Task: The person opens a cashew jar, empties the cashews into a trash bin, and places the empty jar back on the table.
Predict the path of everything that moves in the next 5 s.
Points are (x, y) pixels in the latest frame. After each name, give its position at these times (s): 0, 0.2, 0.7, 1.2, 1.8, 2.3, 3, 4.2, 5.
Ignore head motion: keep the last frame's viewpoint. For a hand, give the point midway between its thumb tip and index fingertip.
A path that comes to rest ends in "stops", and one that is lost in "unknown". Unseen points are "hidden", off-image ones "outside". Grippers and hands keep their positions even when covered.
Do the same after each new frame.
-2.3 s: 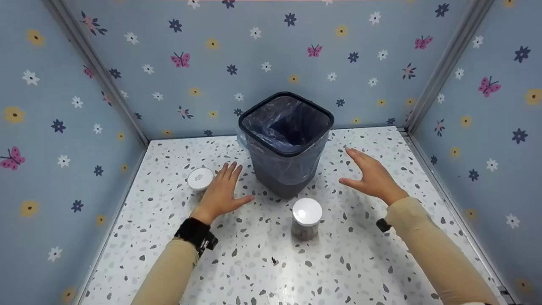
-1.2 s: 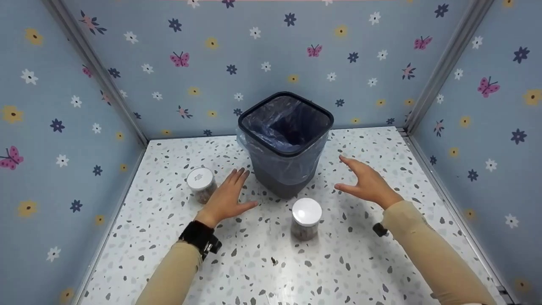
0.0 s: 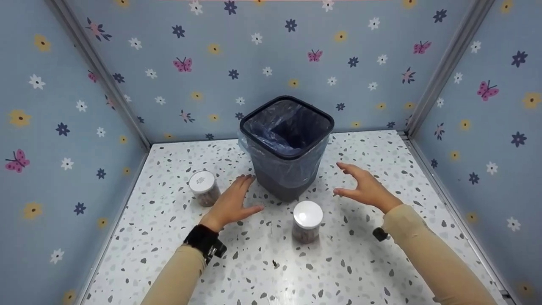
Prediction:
right hand: (329, 173) (328, 174) (326, 177) (324, 183) (319, 187) (314, 191) (309, 201) (303, 209) (300, 211)

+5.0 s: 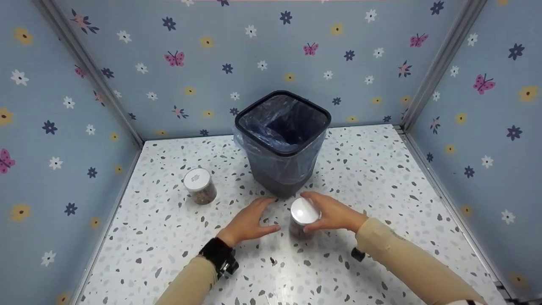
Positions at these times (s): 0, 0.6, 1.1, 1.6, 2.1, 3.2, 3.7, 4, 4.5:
clear plastic cashew jar: (302, 224) (302, 223) (299, 222) (297, 217) (295, 212) (291, 212) stops
left hand: (271, 208) (272, 208) (274, 206) (274, 204) (277, 205) (284, 209) stops

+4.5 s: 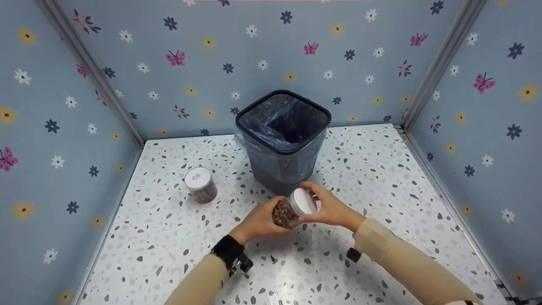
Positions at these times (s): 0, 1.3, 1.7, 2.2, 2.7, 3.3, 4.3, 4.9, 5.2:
clear plastic cashew jar: (290, 211) (283, 209) (283, 210) (284, 211) (284, 212) (282, 215) (282, 217) (280, 211) (279, 210)
white jar lid: (304, 202) (296, 200) (297, 201) (299, 203) (299, 205) (298, 208) (298, 214) (296, 205) (295, 203)
right hand: (293, 197) (285, 194) (286, 198) (286, 199) (287, 201) (287, 205) (290, 214) (287, 201) (289, 195)

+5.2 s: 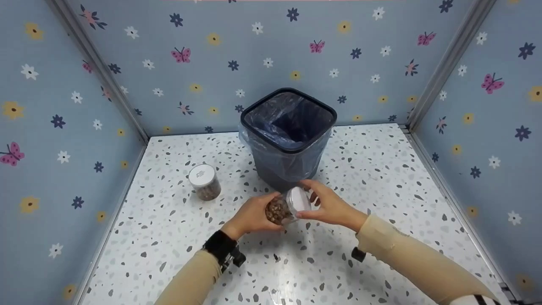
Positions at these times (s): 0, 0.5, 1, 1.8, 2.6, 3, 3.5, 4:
right hand: (293, 194) (293, 193) (293, 196) (293, 204) (293, 210) (294, 210) (291, 206) (292, 197)

